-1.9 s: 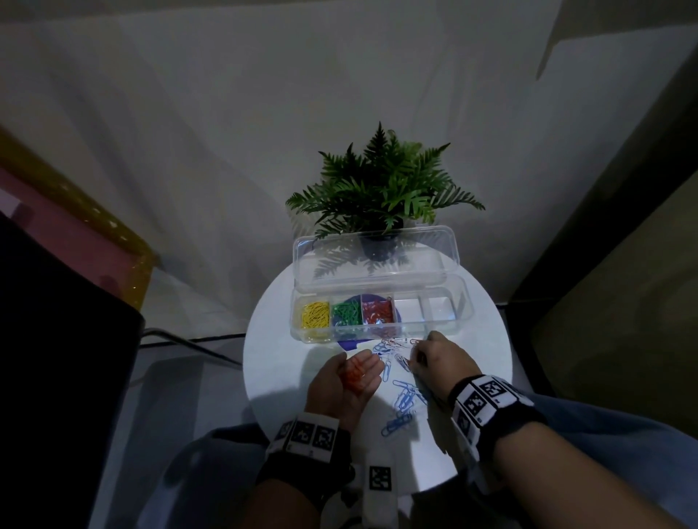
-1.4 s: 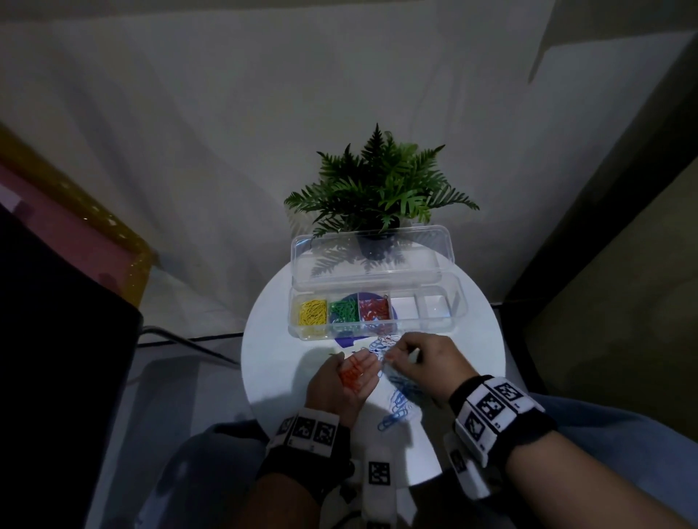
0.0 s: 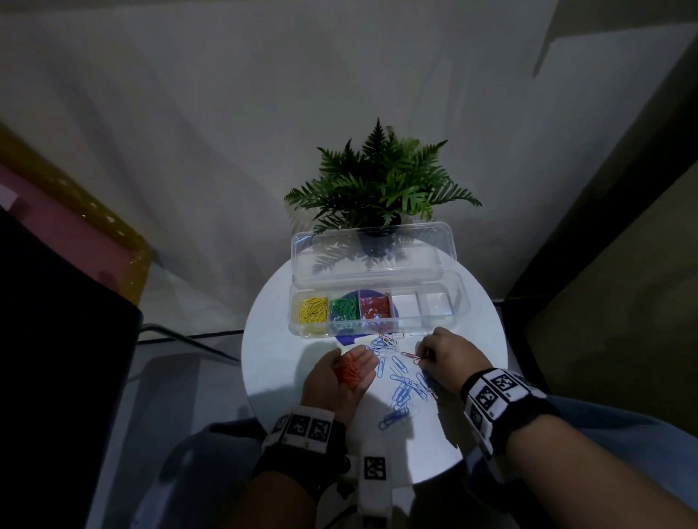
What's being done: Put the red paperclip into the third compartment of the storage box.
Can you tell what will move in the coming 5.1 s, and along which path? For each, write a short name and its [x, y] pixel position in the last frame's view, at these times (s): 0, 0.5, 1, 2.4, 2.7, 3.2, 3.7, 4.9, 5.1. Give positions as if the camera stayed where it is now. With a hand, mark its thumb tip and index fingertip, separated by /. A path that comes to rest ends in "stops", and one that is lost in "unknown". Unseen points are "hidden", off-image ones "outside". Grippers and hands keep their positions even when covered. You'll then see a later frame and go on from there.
left hand: [343, 352]/[368, 351] [346, 356]/[370, 356] [344, 354]/[354, 358] [339, 352]/[362, 350] [343, 353]/[364, 352] [340, 356]/[364, 355] [341, 356]/[363, 355] [331, 360]/[353, 360] [336, 359]/[360, 358]
right hand: [420, 360]/[418, 354] [416, 346]/[420, 351] [360, 367]/[349, 362] [398, 339]/[396, 349] [449, 366]/[444, 362] [443, 386]/[442, 390] [430, 403]/[448, 397] [428, 376]/[436, 385] [414, 367]/[418, 376]

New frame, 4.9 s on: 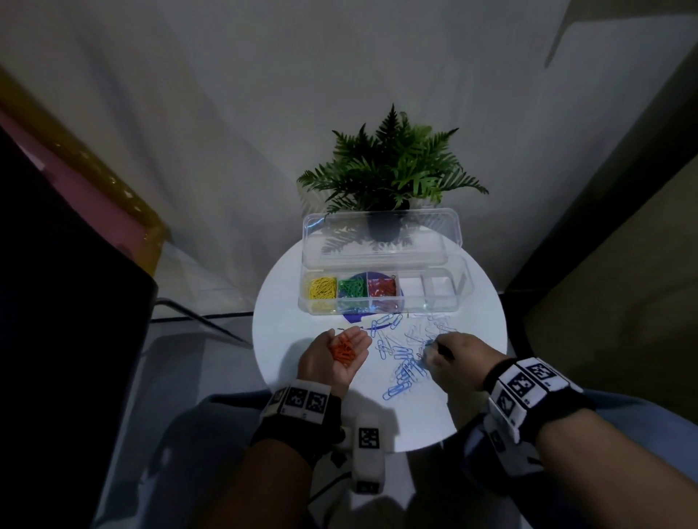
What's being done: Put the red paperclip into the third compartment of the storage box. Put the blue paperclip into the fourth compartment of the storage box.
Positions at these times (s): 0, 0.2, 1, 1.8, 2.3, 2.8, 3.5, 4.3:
bunch of red paperclips: [342, 350] [347, 351] [349, 308] [382, 288] stops
bunch of blue paperclips: [405, 369] [405, 369] [405, 369] [405, 369] [405, 369] hidden hidden [333, 359]
blue paperclip: hidden hidden hidden hidden [349, 349] [346, 348] [335, 354] hidden
left hand: [339, 335]/[361, 334] [344, 334]/[368, 332] [345, 294]/[361, 292] [365, 246]/[380, 247] [311, 325]/[325, 330] [307, 326]/[324, 330] [316, 330]/[349, 324] [315, 331]/[345, 331]
right hand: [431, 352]/[438, 360] [418, 343]/[422, 349] [408, 302]/[401, 288] [412, 300]/[408, 293] [421, 350]/[415, 344] [352, 347]/[348, 346] [394, 399]/[396, 388] [385, 373]/[388, 369]

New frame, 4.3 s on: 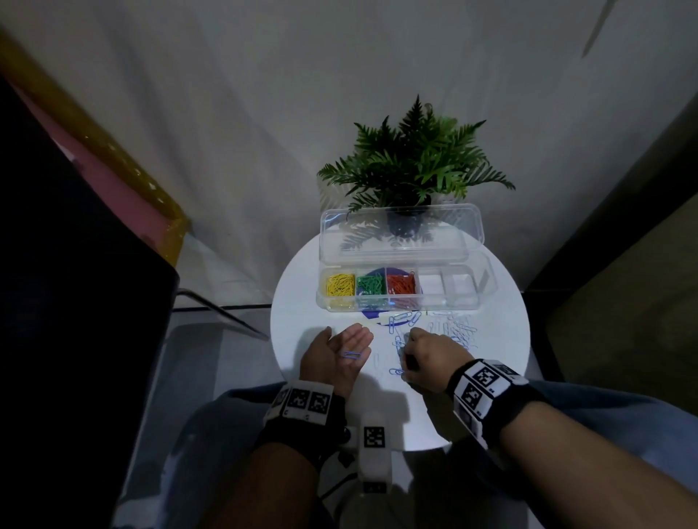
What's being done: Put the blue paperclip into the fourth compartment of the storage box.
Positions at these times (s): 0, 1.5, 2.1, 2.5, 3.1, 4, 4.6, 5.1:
bunch of blue paperclips: [350, 354] [366, 349] [365, 348] [363, 349] [364, 350] [366, 349] [354, 348] [357, 348]
left hand: [333, 326]/[364, 327] [354, 327]/[381, 326] [353, 324]/[380, 322] [350, 326]/[382, 324] [351, 327]/[377, 325] [354, 328]/[378, 326] [340, 327]/[366, 324] [344, 327]/[373, 324]
right hand: [402, 370]/[406, 366] [434, 344]/[429, 342] [417, 350]/[416, 343] [407, 354]/[404, 348] [408, 357]/[414, 353] [377, 323]/[379, 319] [406, 341]/[392, 337] [403, 351]/[386, 339]

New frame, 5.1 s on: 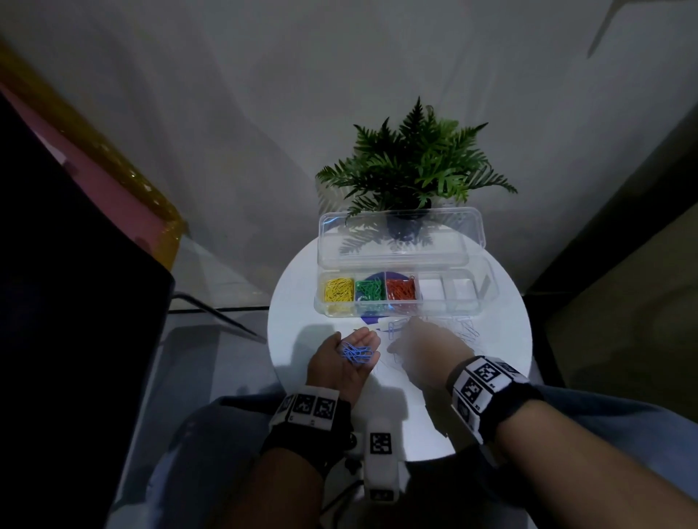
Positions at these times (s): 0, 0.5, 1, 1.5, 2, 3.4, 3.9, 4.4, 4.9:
left hand: [343, 333]/[372, 331] [342, 332]/[372, 329] [340, 332]/[368, 330] [339, 331]/[368, 329] [340, 329]/[368, 326] [343, 333]/[374, 330] [382, 332]/[391, 336] [355, 333]/[378, 334] [356, 330]/[382, 330]
right hand: [403, 358]/[386, 346] [405, 337]/[406, 338] [417, 334]/[404, 327] [417, 330]/[415, 334] [398, 335]/[384, 332] [397, 333]/[396, 323] [363, 341]/[366, 342] [439, 338]/[430, 335] [417, 328]/[411, 326]

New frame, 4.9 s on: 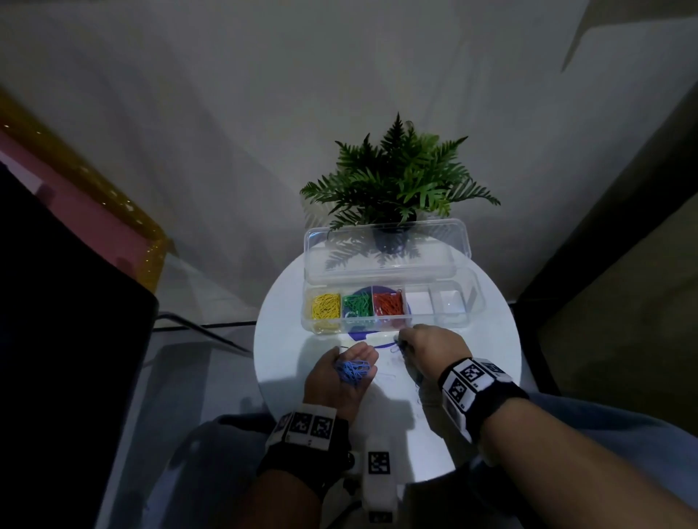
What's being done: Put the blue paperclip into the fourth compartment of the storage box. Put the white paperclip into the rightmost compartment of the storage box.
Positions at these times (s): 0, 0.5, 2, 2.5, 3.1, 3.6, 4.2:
bunch of blue paperclips: [353, 371] [351, 371] [406, 283] [420, 304] stops
left hand: [342, 348]/[369, 347] [336, 348]/[366, 345] [394, 262]/[417, 270] [400, 270]/[415, 271] [406, 378]/[416, 371] [389, 362]/[389, 351] [408, 358]/[409, 351]
right hand: [405, 344]/[399, 340] [407, 353]/[403, 353] [437, 319]/[431, 316] [458, 349]/[464, 360] [452, 365]/[439, 360] [441, 368]/[435, 357] [441, 365]/[430, 358]

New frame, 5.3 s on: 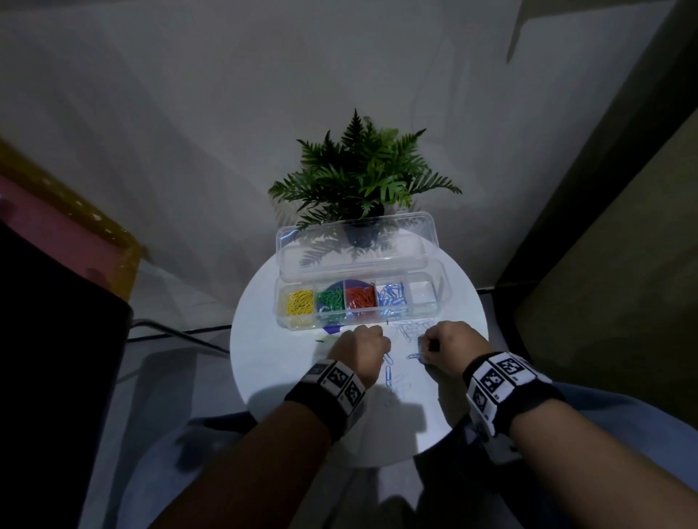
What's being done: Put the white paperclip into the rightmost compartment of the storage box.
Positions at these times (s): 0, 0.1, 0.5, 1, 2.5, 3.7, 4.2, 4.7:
few blue paperclips: [416, 356] [413, 355] [413, 350] [386, 287] hidden hidden hidden hidden
bunch of white paperclips: [412, 330] [412, 330] [412, 330] [412, 330] [412, 330] [413, 299] [424, 277] [426, 287]
few white paperclips: hidden hidden hidden hidden [344, 360] [369, 343] [418, 278] [398, 274]
left hand: [378, 349]/[385, 346] [379, 351]/[377, 345] [368, 380]/[370, 377] [353, 398]/[359, 387] [320, 358]/[303, 351] [362, 343]/[366, 343] [410, 275]/[418, 270] [403, 269]/[406, 264]
right hand: [425, 354]/[425, 356] [421, 357]/[420, 357] [420, 348]/[420, 353] [389, 284]/[390, 284] [434, 331]/[434, 327] [412, 297]/[414, 302] [427, 278]/[423, 276] [430, 314]/[421, 317]

